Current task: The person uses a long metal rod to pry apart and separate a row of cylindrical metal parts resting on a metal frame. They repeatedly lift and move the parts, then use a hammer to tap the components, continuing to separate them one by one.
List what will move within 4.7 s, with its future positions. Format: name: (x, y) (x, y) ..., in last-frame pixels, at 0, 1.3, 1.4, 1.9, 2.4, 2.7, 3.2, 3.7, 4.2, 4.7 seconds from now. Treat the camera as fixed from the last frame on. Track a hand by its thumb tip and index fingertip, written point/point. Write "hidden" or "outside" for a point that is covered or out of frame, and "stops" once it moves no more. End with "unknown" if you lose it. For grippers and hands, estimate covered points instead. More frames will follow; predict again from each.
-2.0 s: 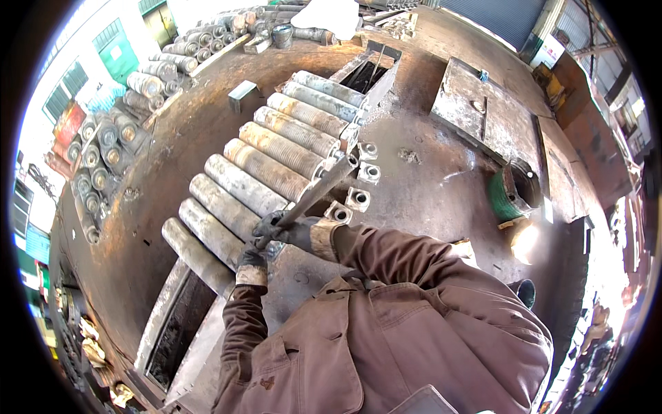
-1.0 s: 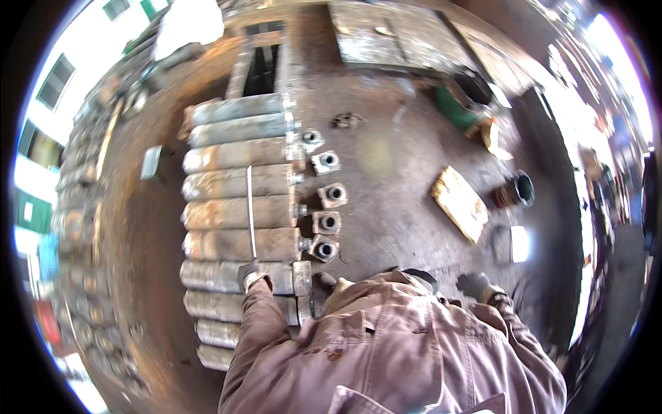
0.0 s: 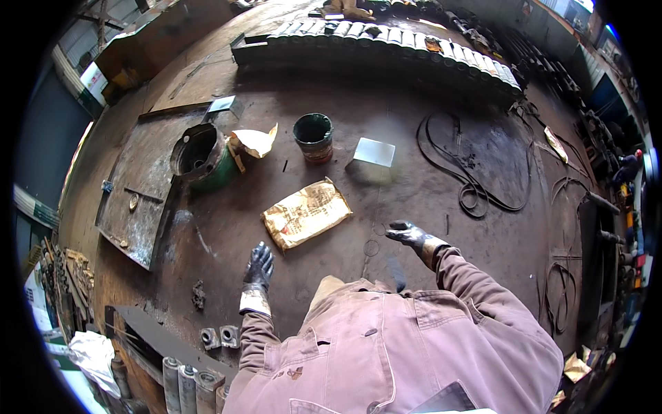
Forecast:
hammer: hidden (447, 41) (447, 41) (447, 41) (447, 41) (447, 41) (447, 41) (436, 20) (406, 38) (424, 57)
left hand: (251, 253)/(259, 245) (394, 12)/(402, 13) (391, 10)/(398, 9) outside (419, 19)/(424, 23) (428, 34)/(430, 40) (426, 39)/(428, 46) (434, 25)/(431, 20) (408, 40)/(409, 41) (428, 60)/(434, 64)
right hand: (388, 231)/(389, 223) (485, 135)/(484, 143) (478, 104)/(479, 112) (462, 81)/(461, 84) (470, 70)/(474, 73) (454, 40)/(455, 40) (447, 45)/(446, 46) (442, 24)/(438, 25) (438, 50)/(438, 52) (434, 53)/(435, 56)

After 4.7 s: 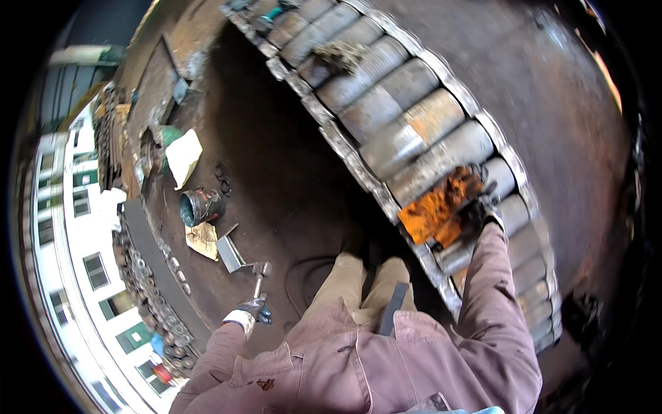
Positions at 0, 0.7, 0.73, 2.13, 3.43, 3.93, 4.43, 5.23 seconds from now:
hammer: (259, 287) (236, 263) (225, 265) (142, 346) (149, 345) (148, 321) (155, 328) (169, 333)
thin steel chisel: hidden hidden hidden (151, 348) (177, 360) (180, 347) (179, 337) (183, 339)
left hand: (263, 293)/(265, 304) (244, 272)/(248, 270) (231, 272)/(235, 269) (152, 350)/(156, 347) (179, 361)/(181, 359) (180, 348)/(184, 347) (181, 340)/(183, 339) (184, 342)/(187, 342)
right hand: (482, 202)/(481, 204) (366, 186)/(360, 188) (337, 187)/(332, 190) (141, 346)/(145, 348) (152, 344)/(152, 343) (154, 323)/(155, 322) (159, 329)/(159, 328) (171, 335)/(173, 334)

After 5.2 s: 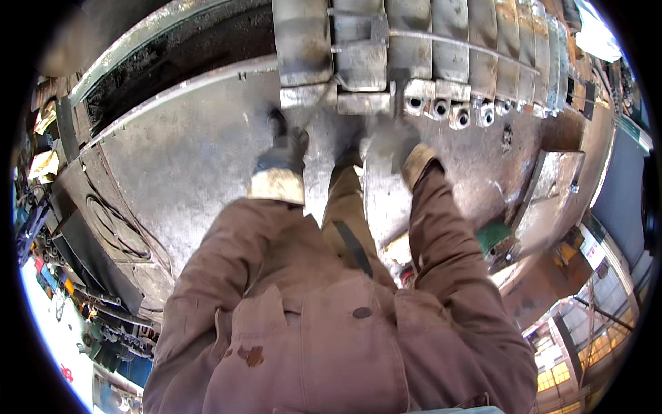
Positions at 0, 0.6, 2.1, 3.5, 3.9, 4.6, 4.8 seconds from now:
hammer: (399, 101) (424, 122) (401, 122) (333, 29) (385, 29) (458, 67) (494, 133)
thin steel chisel: (319, 103) (329, 111) (342, 118) (287, 111) (291, 114) (309, 114) (372, 105)
left hand: (309, 135)/(304, 135) (317, 144)/(314, 127) (327, 154)/(320, 164) (275, 144)/(269, 138) (278, 150)/(270, 143) (294, 141)/(289, 141) (351, 137)/(344, 141)
right hand: (383, 119)/(378, 125) (409, 146)/(408, 149) (414, 125)/(408, 128) (353, 79)/(353, 82) (360, 71)/(361, 67) (421, 96)/(422, 92) (454, 153)/(452, 147)

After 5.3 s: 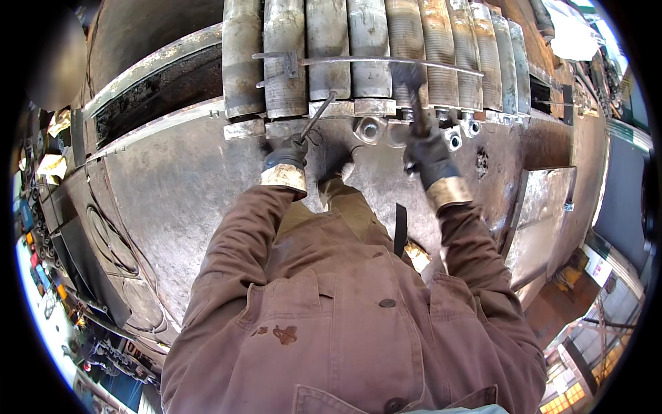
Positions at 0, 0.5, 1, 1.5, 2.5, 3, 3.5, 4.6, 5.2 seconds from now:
hammer: (416, 103) (369, 84) (393, 86) (434, 47) (414, 133) (425, 61) (344, 70) (521, 74) (500, 39)
thin steel chisel: (317, 117) (310, 126) (316, 115) (305, 121) (324, 116) (310, 119) (289, 116) (362, 112) (357, 111)
left hand: (301, 142)/(297, 149) (302, 147)/(296, 149) (302, 138)/(294, 138) (293, 139)/(302, 138) (307, 142)/(309, 152) (301, 148)/(302, 157) (290, 142)/(292, 152) (349, 141)/(345, 146) (345, 131)/(349, 142)
right hand: (396, 128)/(402, 138) (360, 112)/(366, 117) (370, 115)/(373, 115) (399, 78)/(391, 79) (391, 155)/(391, 159) (395, 90)/(397, 99) (342, 107)/(345, 111) (455, 83)/(450, 79) (459, 55)/(457, 55)

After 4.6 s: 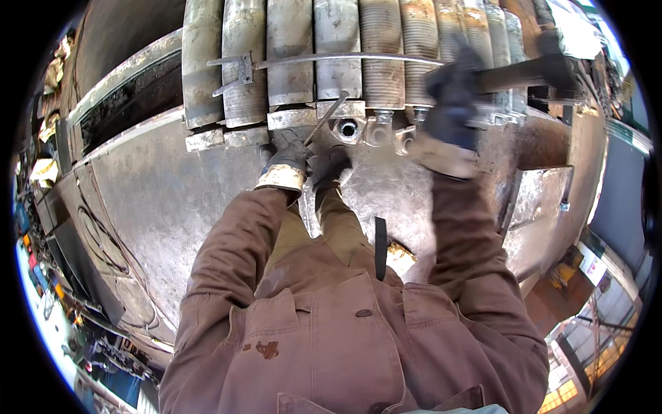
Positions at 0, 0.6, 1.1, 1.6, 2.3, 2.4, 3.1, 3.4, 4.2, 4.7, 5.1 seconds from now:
hammer: (512, 75) (483, 29) (372, 60) (471, 161) (536, 181) (544, 178) (528, 105) (606, 121) (524, 124) (555, 137) (547, 137)
thin steel chisel: (326, 118) (317, 122) (310, 120) (340, 122) (460, 111) (454, 112) (465, 113) (461, 117) (469, 116) (455, 128) (464, 117)
left hand: (311, 151)/(308, 156) (300, 143)/(306, 155) (294, 147)/(295, 157) (335, 152)/(330, 161) (469, 131)/(464, 136) (463, 131)/(456, 134) (479, 144)/(471, 139) (472, 150)/(470, 143) (476, 146)/(471, 143) (469, 163)/(465, 155) (473, 143)/(469, 139)
right hand: (422, 87)/(419, 81) (427, 51)/(425, 51) (376, 108)/(379, 110) (447, 180)/(441, 179) (514, 188)/(513, 189) (527, 178)/(526, 178) (526, 124)/(524, 121) (578, 123)/(574, 118) (518, 131)/(516, 129) (533, 150)/(528, 146) (534, 147)/(531, 149)

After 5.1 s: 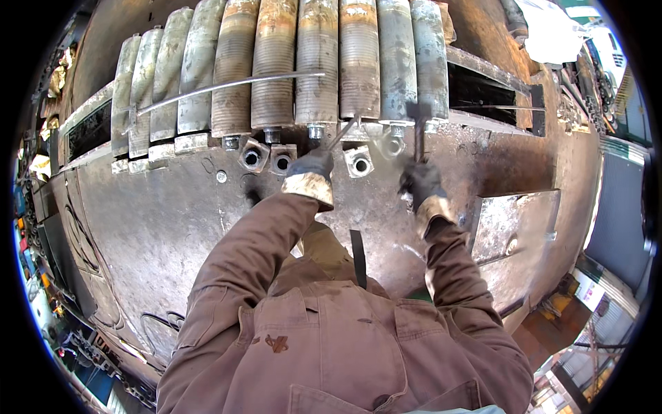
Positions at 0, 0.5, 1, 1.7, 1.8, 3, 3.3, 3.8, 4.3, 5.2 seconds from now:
long forked metal pry bar: (212, 88) (212, 88) (212, 88) (212, 88) (212, 88) (239, 144) (267, 142) (245, 144) (59, 129) (145, 120)
hammer: (419, 135) (382, 117) (380, 163) (233, 54) (235, 54) (221, 42) stops
thin steel chisel: (341, 135) (337, 127) (268, 181) (220, 79) (219, 76) (214, 62) stops
left hand: (323, 163)/(320, 159) (322, 161)/(320, 158) (266, 202)/(268, 205) (197, 113)/(209, 110) (199, 122)/(209, 117) (174, 161)/(174, 148) (195, 177)/(196, 173) (167, 235)/(167, 226) (152, 264)/(154, 268) (140, 254)/(146, 260)
right hand: (406, 157)/(403, 161) (384, 146)/(386, 149) (371, 174)/(371, 179) (264, 44)/(270, 36) (266, 51)/(272, 43) (220, 167)/(231, 157) (197, 245)/(175, 210) unknown

